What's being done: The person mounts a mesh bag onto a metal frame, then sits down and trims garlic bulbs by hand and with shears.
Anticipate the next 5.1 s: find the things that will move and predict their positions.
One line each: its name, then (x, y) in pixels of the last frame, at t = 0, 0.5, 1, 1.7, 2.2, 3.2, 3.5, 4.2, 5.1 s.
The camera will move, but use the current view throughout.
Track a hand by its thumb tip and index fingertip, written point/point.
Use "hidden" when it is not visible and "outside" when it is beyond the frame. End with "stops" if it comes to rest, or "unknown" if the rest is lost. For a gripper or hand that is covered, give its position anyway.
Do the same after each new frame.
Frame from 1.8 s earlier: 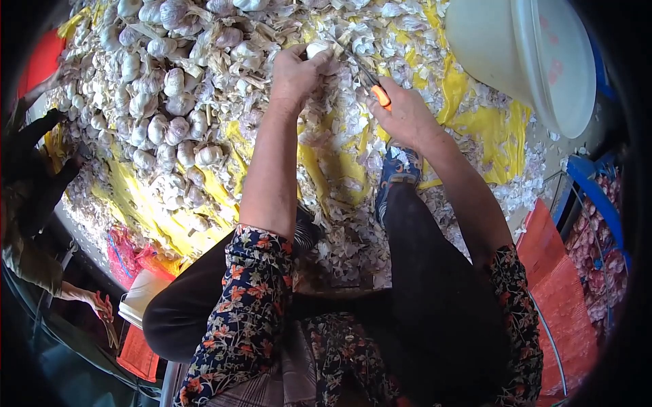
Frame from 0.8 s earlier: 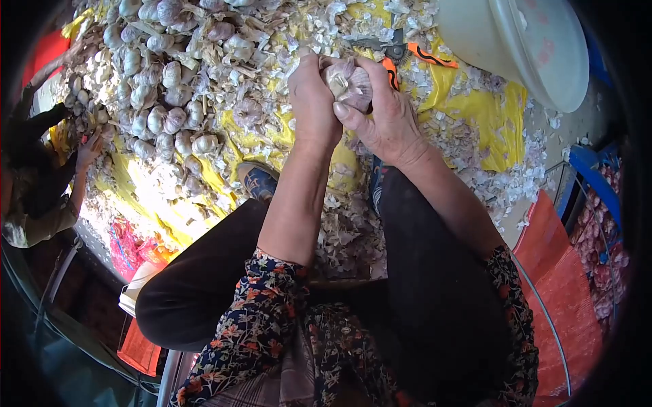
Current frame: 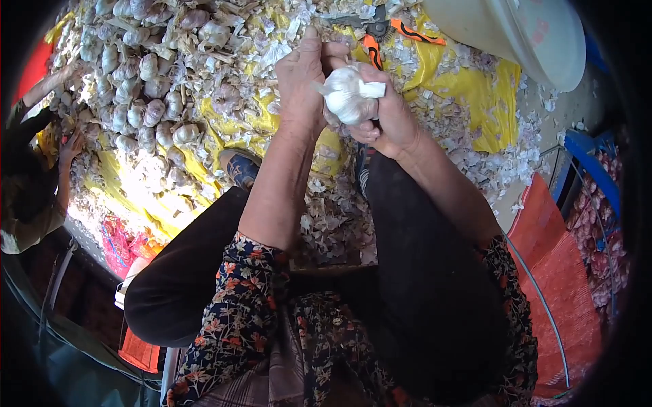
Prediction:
orange-handled shears: (377, 27) (377, 27) (377, 27) (377, 27) (377, 27) (377, 27) (389, 39) (347, 75) (386, 23)
white garlic bulb: (349, 96) (352, 102) (303, 89) (327, 82) (340, 80) hidden hidden hidden hidden
purple-tinged garlic bulb: hidden hidden hidden hidden hidden hidden hidden (289, 63) (320, 65)
left hand: (317, 33)/(346, 57) (319, 68)/(336, 82) (268, 59)/(297, 45) (298, 56)/(313, 69) (330, 70)/(321, 68) outside (296, 67)/(292, 35) (312, 71)/(287, 48) (286, 42)/(314, 43)
right hand: (366, 59)/(339, 94) (348, 84)/(345, 98) (358, 125)/(358, 106) (308, 106)/(316, 51) (360, 51)/(324, 52) (374, 60)/(411, 17) (400, 63)/(412, 44) (366, 101)/(369, 69) (317, 78)/(318, 46)

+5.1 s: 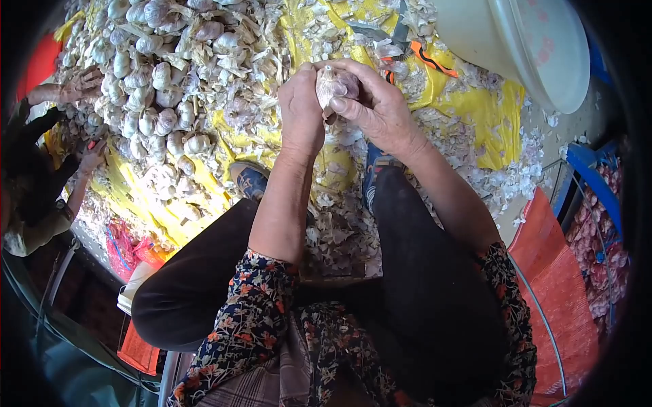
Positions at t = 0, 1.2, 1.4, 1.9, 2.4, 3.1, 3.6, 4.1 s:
purple-tinged garlic bulb: (336, 89) (359, 120) (355, 109) (348, 128) (320, 119) (359, 95) (328, 105) (303, 97)
left hand: (303, 63)/(330, 65) (319, 78)/(356, 91) (324, 71)/(350, 85) (342, 72)/(352, 100) (271, 85)/(307, 96) (354, 132)/(357, 136) (328, 93)/(320, 79) (271, 84)/(309, 81)
right hand: (334, 103)/(334, 69) (376, 73)/(357, 84) (354, 102)/(347, 123) (346, 119)/(338, 123) (360, 125)/(367, 97) (336, 116)/(354, 69) (328, 113)/(337, 82) (310, 132)/(315, 134)

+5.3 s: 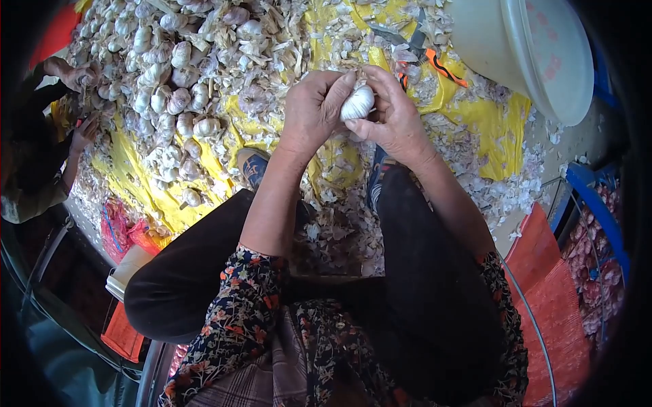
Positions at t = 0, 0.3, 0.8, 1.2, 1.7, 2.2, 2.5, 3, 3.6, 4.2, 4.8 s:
orange-handled shears: (415, 49) (415, 49) (415, 49) (415, 49) (415, 49) (416, 48) (419, 44) (364, 82) (357, 83) (422, 49) (415, 48)
purple-tinged garlic bulb: (357, 103) (353, 104) (362, 114) (374, 123) (575, 99) hidden hidden hidden hidden hidden hidden
purple-tinged garlic bulb: (253, 99) (253, 99) (253, 99) (253, 99) (253, 99) (246, 93) (252, 93) (276, 77) (304, 73) (333, 81) (365, 106)
left hand: (349, 78)/(343, 82) (357, 85)/(344, 83) (337, 109)/(335, 120) (360, 118)/(354, 118) (315, 128)/(302, 124) (258, 94)/(234, 82) (268, 92)/(243, 86) (288, 76)/(283, 59) (319, 82)/(311, 56) (331, 89)/(329, 62) (322, 56)/(356, 86)
right hand: (352, 122)/(364, 68) (349, 129)/(351, 82) (357, 134)/(360, 89) (373, 136)/(373, 98) (547, 76)/(586, 84) (404, 85)/(433, 49) (425, 75)/(440, 43) (384, 113)/(385, 81) (380, 112)/(381, 73) (418, 58)/(439, 32) (351, 123)/(357, 78)

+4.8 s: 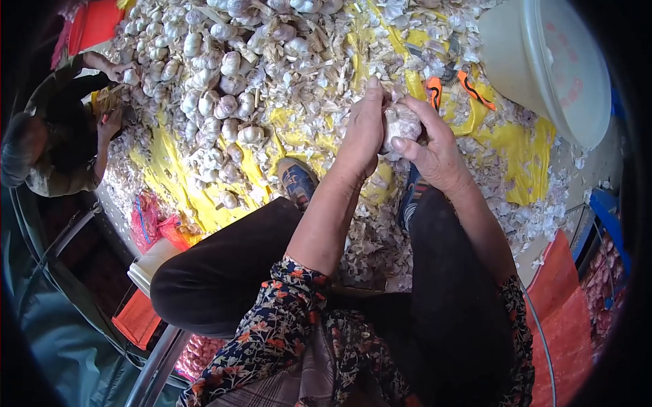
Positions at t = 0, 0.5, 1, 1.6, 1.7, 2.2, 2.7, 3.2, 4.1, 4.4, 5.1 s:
orange-handled shears: (448, 73) (448, 73) (448, 73) (448, 73) (448, 73) (448, 73) (448, 73) (448, 73) (439, 119) (419, 120) (444, 92)
purple-tinged garlic bulb: (401, 126) (413, 134) (394, 135) (427, 112) (428, 116) (448, 114) hidden hidden hidden hidden hidden
purple-tinged garlic bulb: hidden hidden hidden hidden hidden hidden hidden hidden (338, 78) (358, 83) (368, 85)
left hand: (365, 78)/(394, 108) (391, 99)/(405, 112) (385, 101)/(390, 105) (432, 125)/(416, 95) (437, 135)/(414, 92) (426, 147)/(422, 97) (362, 143)/(358, 124) (290, 76)/(269, 68) (347, 90)/(328, 67) (372, 91)/(357, 72) (374, 101)/(368, 70)
right hand: (388, 141)/(395, 100) (423, 110)/(415, 119) (382, 163)/(405, 107) (451, 98)/(403, 105) (453, 98)/(405, 104) (438, 120)/(456, 92) (458, 98)/(474, 79) (364, 166)/(364, 133) (438, 140)/(449, 124) (425, 143)/(431, 118) (437, 116)/(447, 94)

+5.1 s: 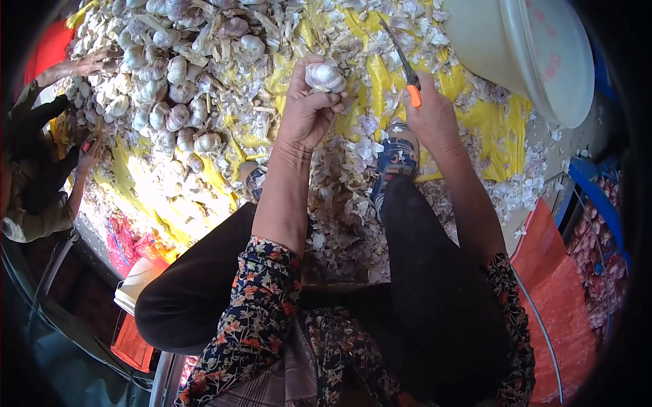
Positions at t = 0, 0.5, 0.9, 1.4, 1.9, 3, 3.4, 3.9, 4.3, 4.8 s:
orange-handled shears: (410, 74) (416, 54) stops
purple-tinged garlic bulb: (324, 77) (335, 88) (345, 101) (343, 100) (352, 110) (451, 268) (399, 249) (325, 101) (378, 97) hidden
left hand: (333, 94)/(323, 60) (342, 110)/(336, 51) (369, 121)/(356, 59) (337, 85)/(341, 68) (369, 109)/(357, 97) (460, 307)/(491, 268) (424, 325)/(441, 259) (294, 79)/(314, 83) (351, 75)/(361, 81) (260, 39)/(238, 55)
right hand: (404, 101)/(413, 77) (351, 108)/(357, 69) (361, 106)/(354, 86) (379, 116)/(381, 106) (377, 100)/(348, 89) (468, 205)/(446, 218) (425, 175)/(382, 191) (324, 137)/(305, 81) (367, 119)/(361, 83) (444, 89)/(472, 57)

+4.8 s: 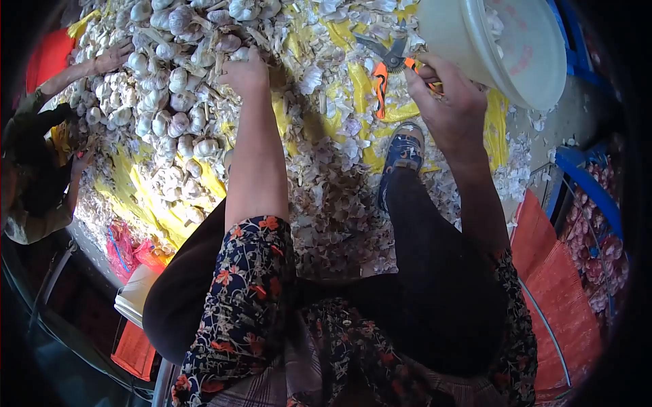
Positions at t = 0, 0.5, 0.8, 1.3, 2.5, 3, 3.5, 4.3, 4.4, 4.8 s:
orange-handled shears: (393, 60) (412, 59) (418, 96) (384, 93) (396, 104) (392, 107) (397, 65) stops
purple-tinged garlic bulb: (240, 57) (330, 63) (327, 64) (328, 90) (341, 93) (336, 94) (346, 84) (365, 94) (363, 95) (358, 93)
left hand: (253, 52)/(233, 67) (339, 73)/(324, 43) (336, 68)/(329, 48) (337, 99)/(341, 82) (338, 98)/(350, 82) (346, 97)/(349, 85) (343, 65)/(355, 65) (342, 71)/(356, 76) (340, 66)/(359, 76) (325, 62)/(350, 74)
right hand: (408, 85)/(432, 56) (412, 91)/(430, 63) (417, 119)/(422, 96) (407, 114)/(393, 78) (412, 122)/(396, 86) (404, 128)/(394, 96) (387, 76)/(399, 49) (371, 68)/(362, 77) (375, 68)/(368, 74) (352, 93)/(362, 87)

